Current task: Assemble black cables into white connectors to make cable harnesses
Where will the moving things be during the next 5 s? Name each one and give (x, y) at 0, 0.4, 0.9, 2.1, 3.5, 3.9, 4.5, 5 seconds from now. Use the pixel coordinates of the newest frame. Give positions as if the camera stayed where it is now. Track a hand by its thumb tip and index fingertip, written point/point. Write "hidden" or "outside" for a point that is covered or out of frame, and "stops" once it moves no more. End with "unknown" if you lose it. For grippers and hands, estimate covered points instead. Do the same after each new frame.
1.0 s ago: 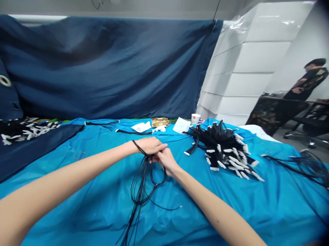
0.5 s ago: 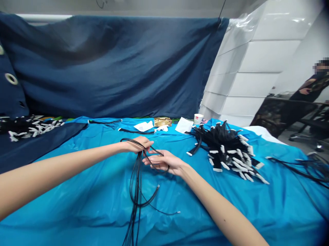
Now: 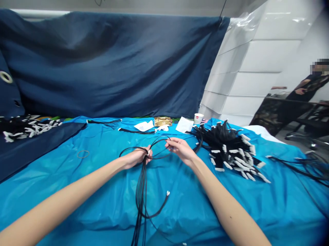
black cable bundle with white connectors: (145, 160) (153, 162) (151, 159) (157, 173) (152, 162) (153, 162) (153, 163) (153, 165)
left hand: (153, 147)/(151, 157) (154, 152)/(153, 154) (154, 158)/(155, 154) (161, 168)/(160, 167) (154, 156)/(153, 154) (154, 157)/(154, 154) (154, 157)/(154, 154) (157, 160)/(157, 159)
right hand: (167, 141)/(167, 142) (174, 137)/(172, 130) (171, 140)/(172, 129) (160, 147)/(158, 149) (155, 164)/(152, 161) (155, 164)/(153, 161) (155, 163)/(152, 161) (166, 142)/(162, 144)

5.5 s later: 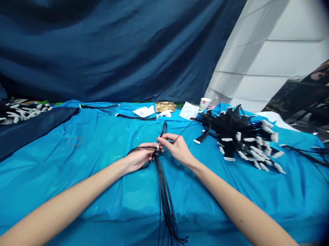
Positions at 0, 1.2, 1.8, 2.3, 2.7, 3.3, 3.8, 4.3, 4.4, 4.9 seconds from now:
left hand: (160, 150)/(162, 148) (157, 146)/(158, 144) (158, 143)/(160, 144) stops
right hand: (159, 139)/(157, 143) (197, 114)/(187, 113) (163, 142)/(162, 142) (162, 142)/(163, 145) (162, 141)/(164, 147) (162, 141)/(164, 147) (161, 142)/(163, 147) (160, 142)/(162, 147) stops

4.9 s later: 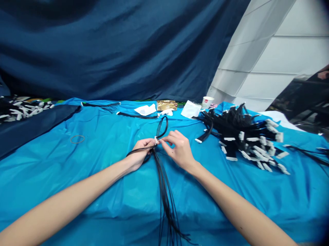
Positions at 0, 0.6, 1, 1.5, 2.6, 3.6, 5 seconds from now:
left hand: (158, 140)/(160, 145) (153, 141)/(154, 140) (154, 141)/(154, 140) (155, 138)/(158, 141) (154, 137)/(156, 139) (157, 139)/(160, 141) (154, 143)/(156, 140)
right hand: (161, 140)/(161, 144) (158, 151)/(153, 154) (158, 148)/(154, 149) (192, 118)/(192, 108) (164, 142)/(165, 147) (163, 140)/(160, 138) (156, 150)/(155, 148)

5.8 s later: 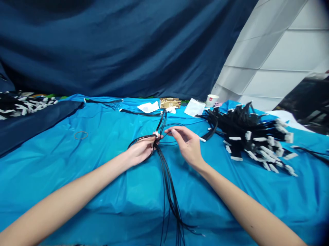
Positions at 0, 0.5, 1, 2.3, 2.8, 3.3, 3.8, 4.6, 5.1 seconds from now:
left hand: (157, 138)/(160, 135) (158, 137)/(160, 136) (157, 133)/(160, 135) (157, 133)/(160, 135) (157, 132)/(159, 135) (159, 134)/(161, 137) (162, 138)/(163, 145) (158, 137)/(159, 135) (158, 139)/(159, 137)
right hand: (172, 131)/(168, 131) (184, 125)/(181, 120) (170, 136)/(169, 137) (170, 138)/(167, 138) (169, 138)/(167, 138) (169, 139)/(166, 137) (167, 141)/(165, 140) (163, 149)/(159, 149) (163, 150)/(158, 150)

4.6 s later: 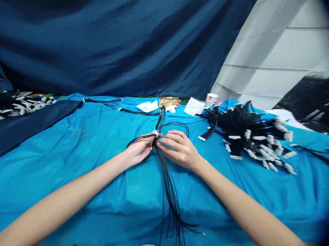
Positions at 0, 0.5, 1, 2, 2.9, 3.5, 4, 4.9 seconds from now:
left hand: (158, 137)/(159, 135) (158, 139)/(159, 137) (158, 138)/(158, 135) (155, 133)/(157, 133) (155, 132)/(157, 133) (157, 134)/(159, 136) (161, 138)/(163, 140) (156, 134)/(157, 133)
right hand: (163, 149)/(158, 148) (163, 149)/(158, 149) (166, 141)/(162, 140) (169, 135)/(169, 139) (168, 137)/(168, 142) (168, 137)/(168, 142) (167, 139)/(165, 142) (162, 149)/(156, 147)

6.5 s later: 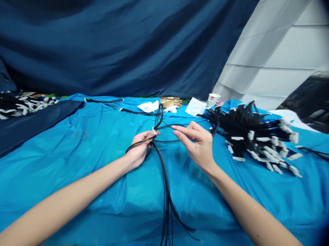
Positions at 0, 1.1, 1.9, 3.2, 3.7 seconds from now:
right hand: (176, 132)/(172, 126) (170, 141)/(168, 145) (169, 141)/(168, 148) (164, 151)/(158, 150) (162, 151)/(157, 147)

